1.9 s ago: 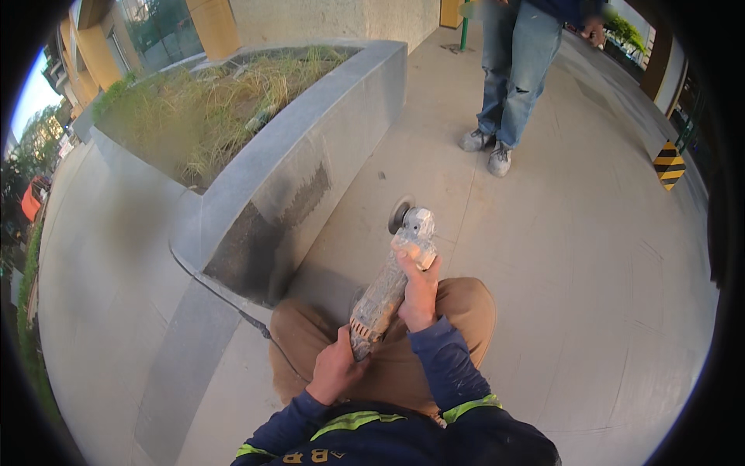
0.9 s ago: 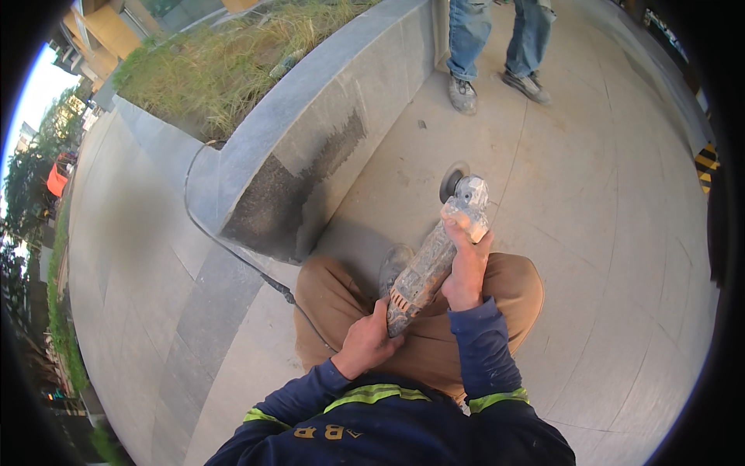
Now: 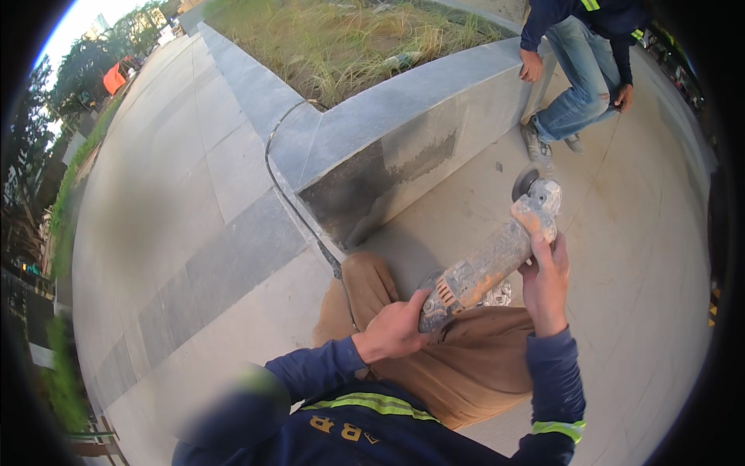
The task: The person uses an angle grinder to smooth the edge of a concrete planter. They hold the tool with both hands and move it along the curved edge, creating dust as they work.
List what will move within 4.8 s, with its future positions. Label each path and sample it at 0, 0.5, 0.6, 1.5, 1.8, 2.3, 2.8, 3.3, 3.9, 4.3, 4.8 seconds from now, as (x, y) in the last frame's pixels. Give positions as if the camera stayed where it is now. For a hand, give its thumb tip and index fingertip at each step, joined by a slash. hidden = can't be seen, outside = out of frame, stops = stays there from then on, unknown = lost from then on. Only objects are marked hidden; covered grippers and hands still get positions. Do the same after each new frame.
dusty angle grinder: (495, 257) (464, 246) (453, 251) (467, 211) (472, 209) (472, 207) (474, 206) (473, 207) (481, 189) (481, 196) (480, 206)
left hand: (430, 335)/(428, 290) (419, 307)/(413, 272) (410, 311)/(403, 277) (424, 279)/(415, 244) (430, 276)/(420, 245) (425, 282)/(416, 249) (430, 285)/(419, 258) (427, 283)/(416, 253) (436, 271)/(427, 241) (438, 278)/(428, 247) (433, 284)/(425, 254)
right hand: (535, 236)/(539, 220) (490, 207)/(496, 207) (480, 218)/(487, 220) (495, 177)/(503, 187) (497, 171)/(508, 176) (499, 170)/(511, 173) (499, 170)/(514, 169) (500, 170)/(513, 172) (506, 151)/(522, 153) (505, 158)/(519, 159) (504, 166)/(520, 168)

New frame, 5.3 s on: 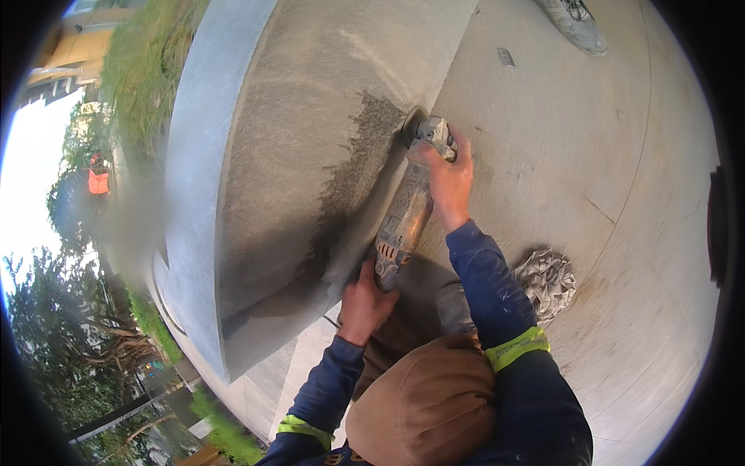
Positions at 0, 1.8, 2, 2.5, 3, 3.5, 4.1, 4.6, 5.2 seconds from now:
dusty angle grinder: (411, 202) (404, 204) (409, 205) (415, 202) (408, 202) (382, 210) (372, 208) (397, 212) (406, 216)
left hand: (390, 289)/(371, 257) (391, 297)/(371, 263) (389, 297)/(371, 264) (394, 292)/(375, 257) (387, 293)/(370, 261) (379, 311)/(360, 287) (375, 311)/(354, 287) (382, 308)/(362, 276) (388, 305)/(370, 274)
right hand: (422, 143)/(449, 129) (409, 152)/(439, 128) (419, 150)/(444, 135) (424, 147)/(445, 135) (418, 145)/(443, 131) (383, 166)/(423, 129) (369, 165)/(414, 119) (403, 160)/(434, 137) (411, 160)/(441, 142)

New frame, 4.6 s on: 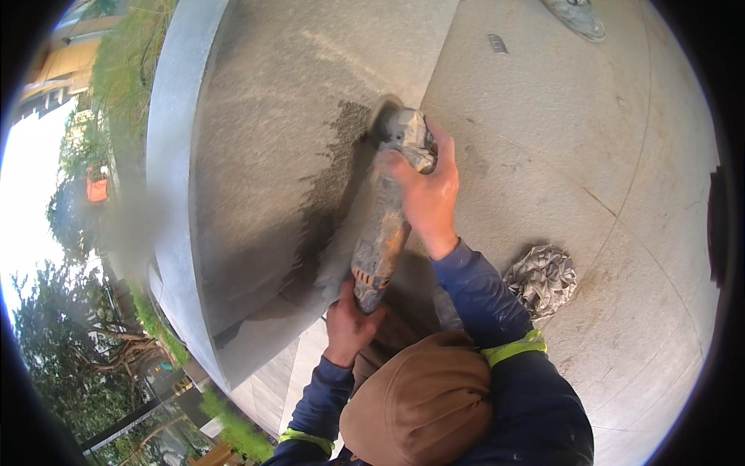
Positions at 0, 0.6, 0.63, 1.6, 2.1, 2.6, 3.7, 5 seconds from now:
dusty angle grinder: (388, 210) (397, 213) (395, 212) (365, 208) (381, 207) (396, 212) (400, 208) (388, 219)
left hand: (378, 307)/(356, 275) (384, 303)/(365, 272) (384, 304)/(364, 274) (373, 313)/(351, 284) (380, 308)/(361, 282) (385, 304)/(367, 273) (390, 296)/(370, 265) (378, 315)/(358, 282)
right hand: (389, 158)/(423, 128) (399, 155)/(431, 133) (397, 156)/(429, 131) (363, 157)/(410, 108) (378, 156)/(419, 116) (399, 157)/(428, 135) (404, 152)/(435, 126) (386, 166)/(423, 133)

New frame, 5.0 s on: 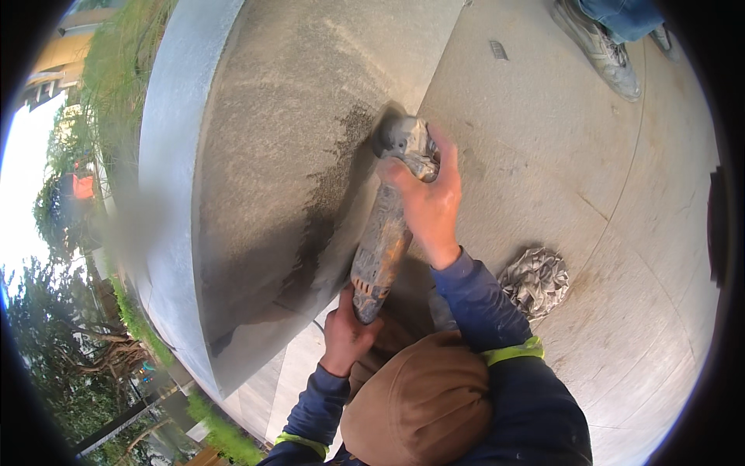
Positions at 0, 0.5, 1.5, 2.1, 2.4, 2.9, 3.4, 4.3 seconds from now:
dusty angle grinder: (387, 219) (370, 213) (393, 224) (390, 216) (382, 209) (373, 210) (380, 220) (371, 219)
right hand: (389, 165)/(424, 134) (370, 166)/(416, 118) (400, 167)/(428, 146) (395, 158)/(428, 132) (385, 156)/(425, 116) (376, 162)/(421, 112) (382, 170)/(419, 131) (369, 175)/(412, 129)

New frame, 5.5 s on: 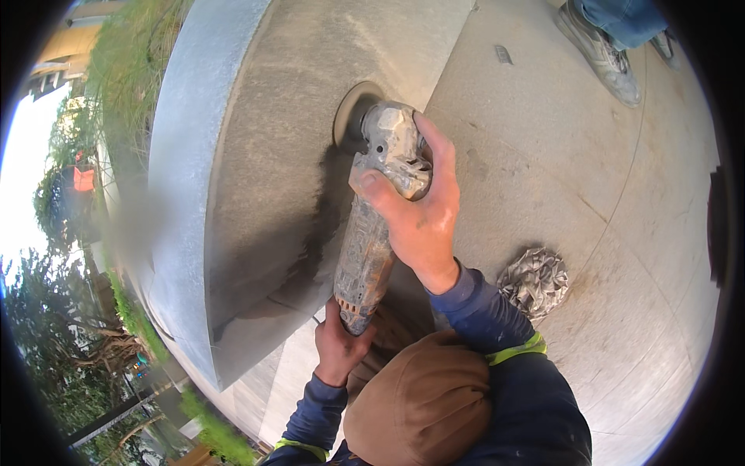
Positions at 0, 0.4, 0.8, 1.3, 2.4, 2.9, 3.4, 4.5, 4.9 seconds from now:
dusty angle grinder: (369, 219) (390, 225) (388, 224) (379, 216) (369, 214) (386, 221) (385, 225) (391, 230) (363, 221)
right hand: (372, 175)/(415, 126) (396, 170)/(427, 145) (397, 168)/(430, 141) (383, 166)/(425, 126) (376, 168)/(423, 120) (394, 168)/(429, 141) (389, 169)/(424, 138) (399, 172)/(426, 155) (365, 178)/(413, 129)

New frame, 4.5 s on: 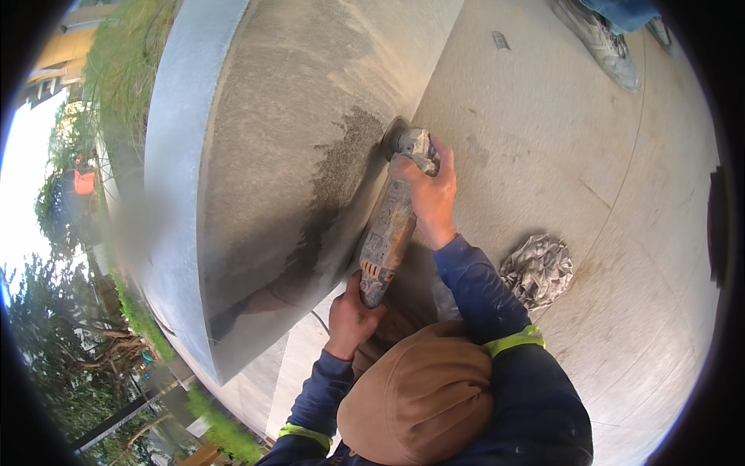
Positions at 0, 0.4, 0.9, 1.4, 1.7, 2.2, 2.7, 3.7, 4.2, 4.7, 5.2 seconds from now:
dusty angle grinder: (392, 218) (364, 208) (378, 211) (361, 207) (392, 214) (373, 216) (366, 217) (379, 221) (388, 226) (378, 228) (360, 222)
left hand: (377, 305)/(358, 270) (365, 307)/(342, 278) (372, 304)/(351, 276) (365, 308)/(339, 278) (375, 300)/(356, 268) (369, 313)/(346, 281) (366, 318)/(340, 284) (372, 313)/(350, 281) (374, 309)/(354, 275) (366, 315)/(347, 282) (363, 317)/(339, 287)
right hand: (399, 159)/(426, 142) (365, 163)/(411, 114) (385, 159)/(421, 126) (364, 161)/(410, 114) (399, 156)/(424, 139) (377, 166)/(416, 129) (368, 169)/(412, 123) (384, 169)/(420, 140) (392, 170)/(422, 150) (384, 173)/(417, 148) (358, 183)/(401, 134)

